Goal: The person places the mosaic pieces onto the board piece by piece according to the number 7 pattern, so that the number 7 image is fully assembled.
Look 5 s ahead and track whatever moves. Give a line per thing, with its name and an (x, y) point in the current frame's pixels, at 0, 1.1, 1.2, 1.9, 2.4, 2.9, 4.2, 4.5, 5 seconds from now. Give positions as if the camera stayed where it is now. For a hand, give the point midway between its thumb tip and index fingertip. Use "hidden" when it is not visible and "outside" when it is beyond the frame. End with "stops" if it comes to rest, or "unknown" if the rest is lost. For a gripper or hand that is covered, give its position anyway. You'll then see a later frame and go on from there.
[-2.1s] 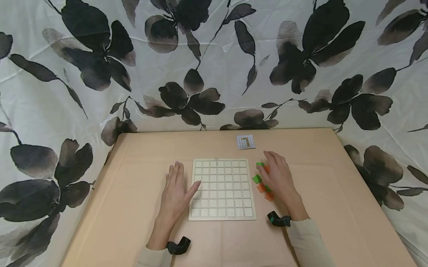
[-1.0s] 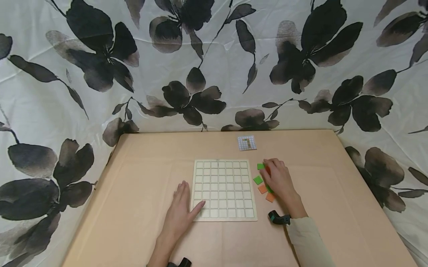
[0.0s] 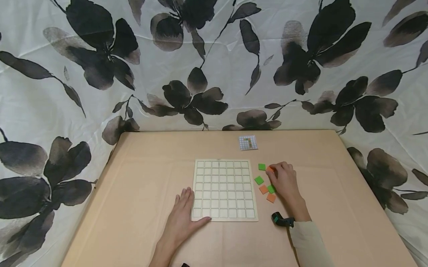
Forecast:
orange square mosaic tile: (270, 169) (268, 167) (268, 166) (257, 162) (248, 161) (239, 162) (221, 168) (218, 169) (216, 170)
right hand: (269, 171) (268, 168) (268, 167) (256, 162) (247, 161) (238, 162) (219, 167) (218, 168) (215, 169)

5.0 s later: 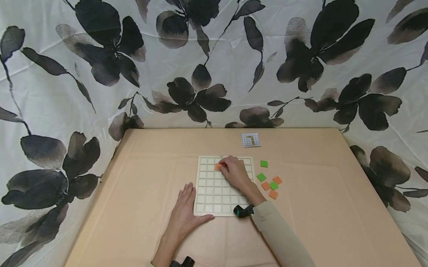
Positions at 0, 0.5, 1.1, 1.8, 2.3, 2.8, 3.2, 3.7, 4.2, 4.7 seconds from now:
right hand: (218, 166) (217, 168) (217, 167) (217, 167) (221, 166) (227, 164) (235, 163) (248, 161) (256, 161) (260, 162)

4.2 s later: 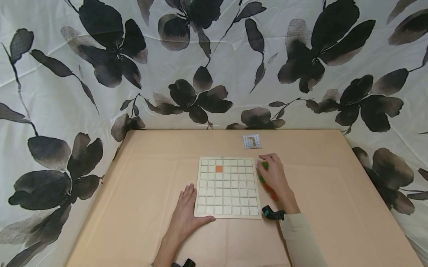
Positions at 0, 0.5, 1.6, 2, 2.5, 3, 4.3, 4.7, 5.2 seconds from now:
green square mosaic tile: (265, 165) (265, 165) (265, 164) (265, 164) (264, 163) (262, 162) (245, 162) (240, 164) (232, 167)
right hand: (258, 161) (263, 162) (264, 164) (265, 164) (264, 163) (263, 162) (246, 162) (240, 164) (232, 166)

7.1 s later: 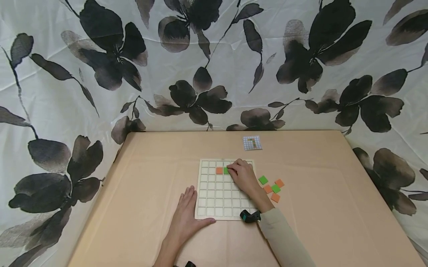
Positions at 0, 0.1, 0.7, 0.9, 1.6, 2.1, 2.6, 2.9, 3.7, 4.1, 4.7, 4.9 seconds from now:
right hand: (226, 169) (226, 169) (228, 169) (229, 169) (236, 170) (241, 172) (251, 172) (257, 174) (265, 183) stops

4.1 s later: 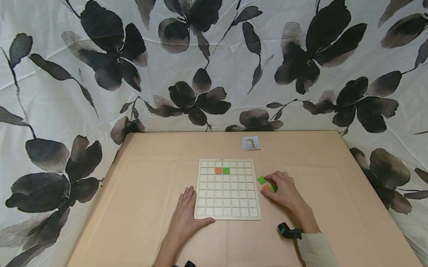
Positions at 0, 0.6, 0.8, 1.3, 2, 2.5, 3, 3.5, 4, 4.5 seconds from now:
orange square mosaic tile: (267, 186) (267, 184) (267, 182) (268, 180) (268, 177) (266, 175) (260, 171) (253, 169) (246, 171) (240, 172)
right hand: (263, 186) (264, 184) (265, 184) (267, 182) (266, 180) (264, 176) (259, 172) (252, 169) (246, 171) (239, 172)

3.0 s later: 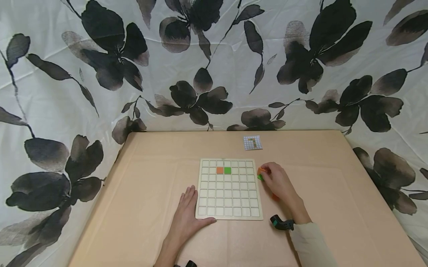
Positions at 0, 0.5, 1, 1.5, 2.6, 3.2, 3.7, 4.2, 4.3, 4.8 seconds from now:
orange square mosaic tile: (261, 171) (254, 169) (247, 170) (241, 171) (235, 174) stops
right hand: (260, 172) (254, 169) (247, 171) (241, 171) (234, 173) stops

